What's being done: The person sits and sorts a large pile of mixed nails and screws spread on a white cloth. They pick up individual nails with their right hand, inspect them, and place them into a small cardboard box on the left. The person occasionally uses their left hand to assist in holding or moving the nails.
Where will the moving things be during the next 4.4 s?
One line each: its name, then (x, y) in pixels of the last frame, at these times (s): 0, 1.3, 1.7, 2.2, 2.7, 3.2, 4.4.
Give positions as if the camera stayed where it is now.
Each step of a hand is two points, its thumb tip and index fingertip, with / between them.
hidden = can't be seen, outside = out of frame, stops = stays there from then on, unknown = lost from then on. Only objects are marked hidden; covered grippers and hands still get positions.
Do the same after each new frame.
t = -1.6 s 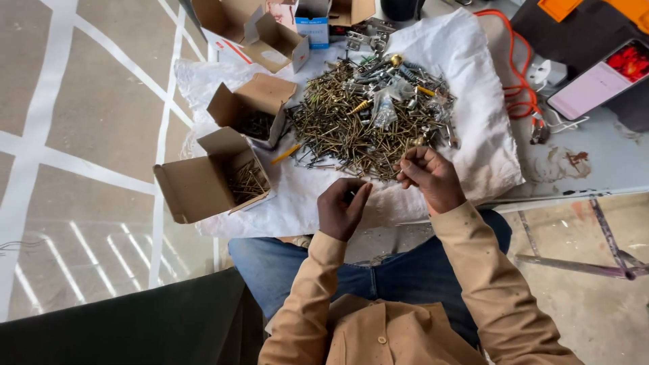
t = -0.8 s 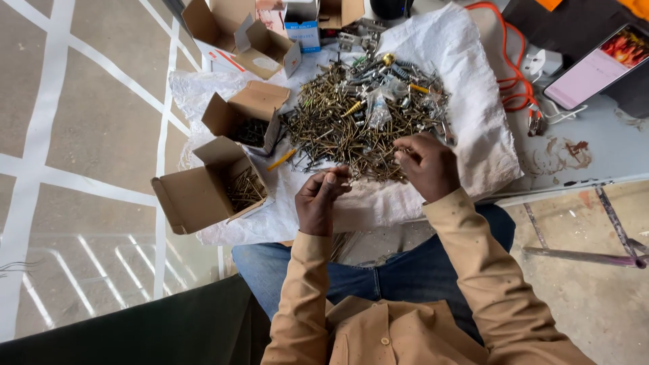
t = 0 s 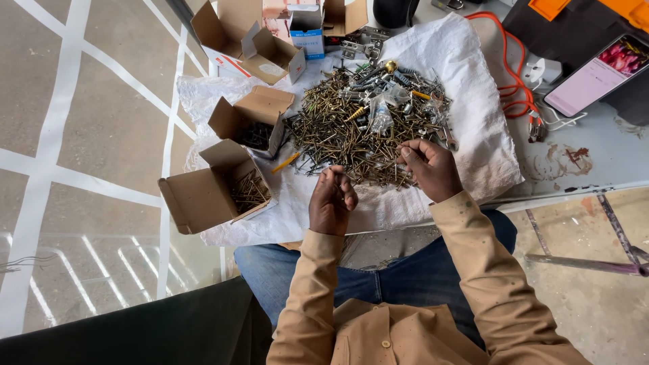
left hand: (329, 172)/(341, 167) (313, 175)/(328, 169) (314, 174)/(329, 169) (314, 174)/(329, 170) (309, 173)/(329, 162) (308, 176)/(326, 165) (305, 176)/(321, 179)
right hand: (405, 149)/(399, 151) (387, 145)/(394, 132) (386, 144)/(390, 138) (383, 143)/(386, 139) (364, 148)/(363, 149) (325, 179)/(317, 163) (336, 211)/(339, 218)

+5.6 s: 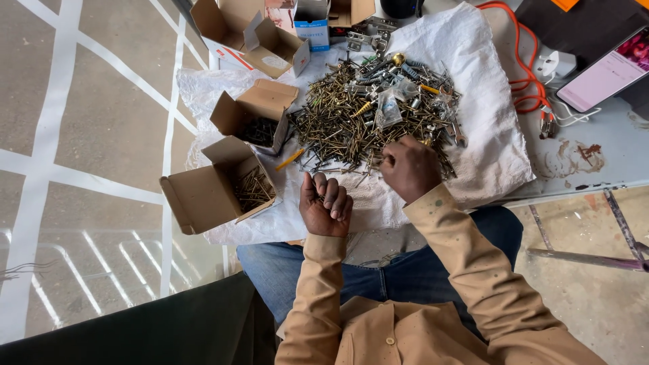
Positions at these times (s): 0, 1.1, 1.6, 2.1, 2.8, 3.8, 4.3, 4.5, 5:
left hand: (305, 174)/(320, 192) (304, 174)/(320, 191) (304, 175)/(319, 192) (301, 175)/(323, 170) (306, 176)/(318, 175) (308, 176)/(322, 171) (306, 177)/(321, 169) (308, 177)/(323, 174) (310, 176)/(324, 178)
right hand: (386, 161)/(384, 158) (358, 168)/(364, 159) (366, 157)/(371, 160) (361, 159)/(360, 161) (368, 154)/(367, 149) (370, 150)/(366, 150) (345, 167)/(340, 162) (393, 151)/(393, 150) (374, 172)/(384, 168)

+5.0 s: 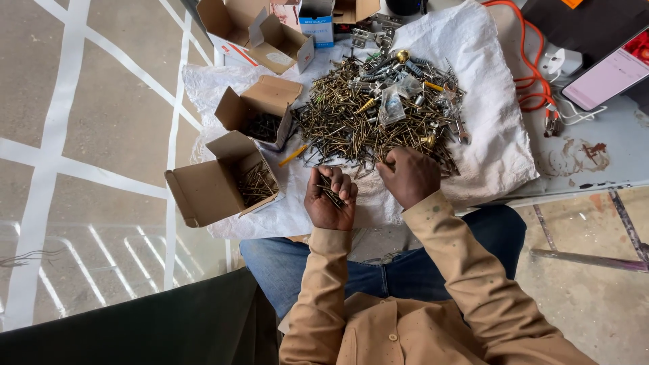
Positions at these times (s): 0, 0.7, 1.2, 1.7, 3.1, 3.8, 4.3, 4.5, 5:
left hand: (313, 171)/(327, 173) (313, 170)/(326, 173) (312, 172)/(328, 170) (308, 172)/(325, 164) (307, 172)/(322, 185) (307, 170)/(322, 183) (307, 170)/(322, 183) (308, 170)/(322, 183) (307, 171)/(325, 174)
right hand: (378, 168)/(388, 165) (380, 170)/(382, 164) (385, 150)/(387, 149) (345, 165)/(346, 160) (357, 148)/(365, 137) (368, 144)/(369, 142) (388, 137)/(377, 129) (387, 140)/(380, 133) (382, 131)/(380, 124)

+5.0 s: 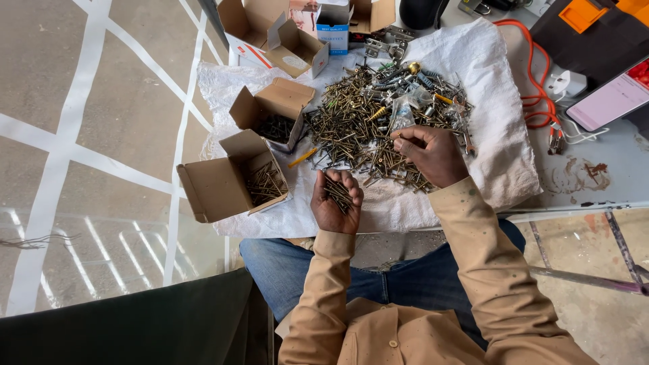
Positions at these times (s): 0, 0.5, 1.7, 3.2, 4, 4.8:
left hand: (318, 172)/(336, 176) (320, 171)/(338, 162) (260, 124)/(255, 148) (415, 280)/(383, 296) (398, 172)/(390, 165) (368, 170)/(369, 162)
right hand: (396, 137)/(394, 131) (348, 173)/(346, 161) (354, 182)/(357, 188) (368, 189)/(369, 190) (412, 161)/(411, 159) (403, 186)/(406, 180)

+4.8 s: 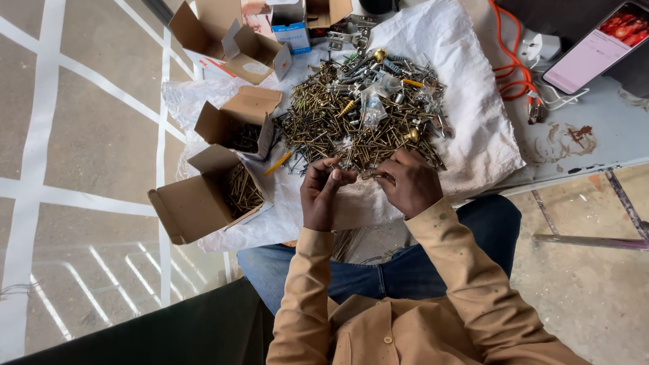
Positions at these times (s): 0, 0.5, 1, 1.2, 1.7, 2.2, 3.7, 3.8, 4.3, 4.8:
small bunch of dark screws: (336, 170) (334, 173) (345, 173) (343, 173) (319, 175) (316, 175) hidden hidden (331, 173) (332, 170)
left hand: (336, 170)/(337, 161) (337, 170)/(337, 167) (346, 174)/(341, 166) (344, 172)/(337, 163) (318, 170)/(320, 165) (314, 170)/(316, 166) (336, 176)/(341, 170) (330, 175)/(336, 172) (329, 172)/(332, 162) (329, 168)/(334, 161)
right hand: (378, 180)/(380, 173) (377, 172)/(379, 170) (356, 172)/(353, 165) (348, 175)/(349, 167) (351, 167)/(351, 162) (349, 172)/(353, 171) (342, 181)/(339, 189) (348, 180)/(347, 182) (388, 177)/(388, 170) (377, 167)/(376, 164)

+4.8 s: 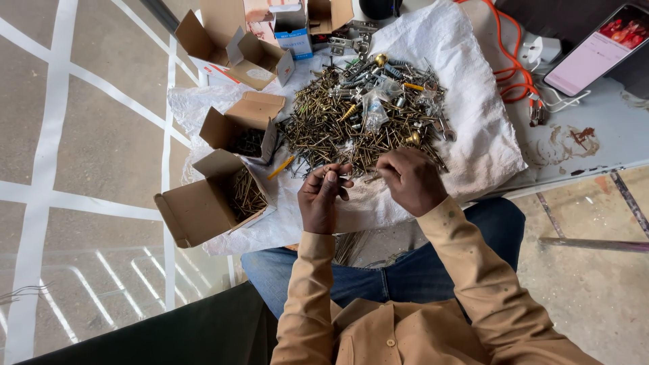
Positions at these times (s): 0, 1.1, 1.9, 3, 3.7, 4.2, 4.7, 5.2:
left hand: (332, 173)/(337, 166) (327, 173)/(328, 164) (328, 172)/(326, 157) (341, 172)/(329, 155) (327, 173)/(337, 165) (303, 170)/(314, 163) (321, 169)/(335, 168) (322, 169)/(335, 165)
right hand: (380, 172)/(379, 169) (377, 160)/(377, 152) (373, 162)/(374, 161) (344, 178)/(344, 172) (334, 189)/(336, 184) (392, 176)/(397, 161) (388, 170)/(390, 165) (382, 154)/(379, 164)

